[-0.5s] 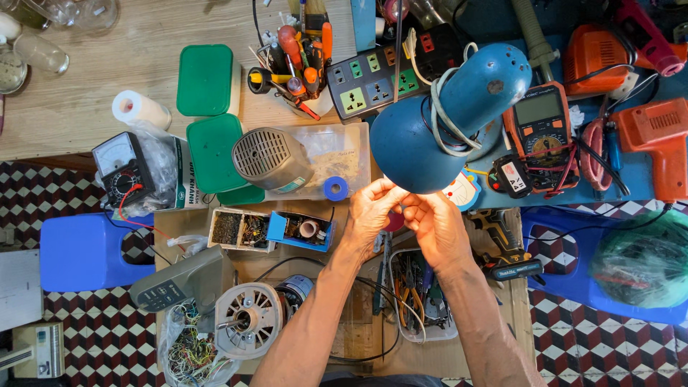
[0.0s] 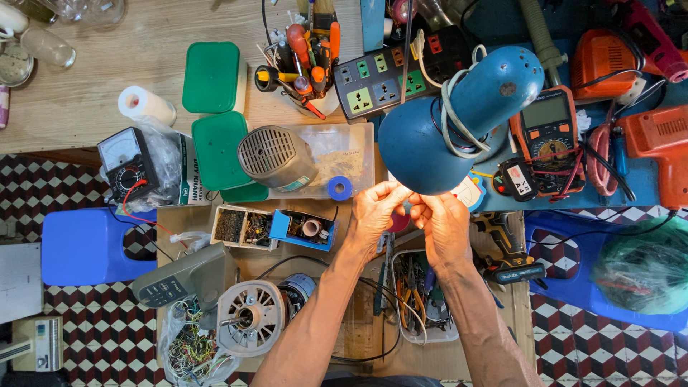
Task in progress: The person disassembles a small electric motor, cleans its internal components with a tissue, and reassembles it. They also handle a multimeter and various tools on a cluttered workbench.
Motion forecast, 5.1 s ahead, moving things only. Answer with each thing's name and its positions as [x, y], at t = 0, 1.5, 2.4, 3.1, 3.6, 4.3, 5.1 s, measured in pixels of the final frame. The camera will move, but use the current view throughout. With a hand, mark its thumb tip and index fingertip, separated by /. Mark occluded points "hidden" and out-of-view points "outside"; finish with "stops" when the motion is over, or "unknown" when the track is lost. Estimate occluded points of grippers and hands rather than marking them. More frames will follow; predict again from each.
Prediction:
small wire scrap: [413, 196] [415, 223] outside outside outside outside outside
left hand: [407, 187]/[410, 193] [401, 216]/[415, 218] outside outside outside outside outside
right hand: [425, 190]/[418, 191] [426, 224]/[421, 220] outside outside outside outside outside

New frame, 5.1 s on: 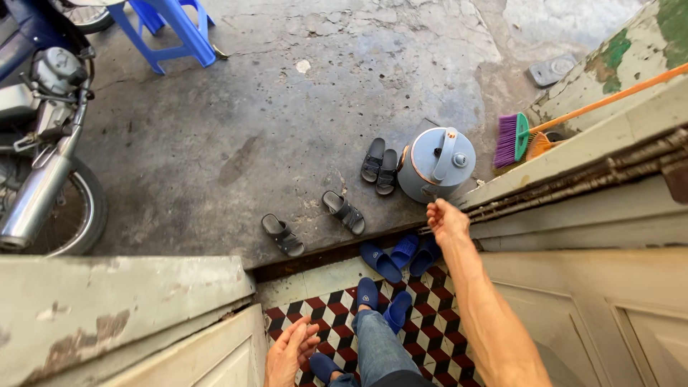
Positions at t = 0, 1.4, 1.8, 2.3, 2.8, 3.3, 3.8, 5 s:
left hand: [301, 321]/[308, 316] outside outside outside outside outside unknown
right hand: [439, 197]/[435, 201] outside outside outside outside outside outside outside

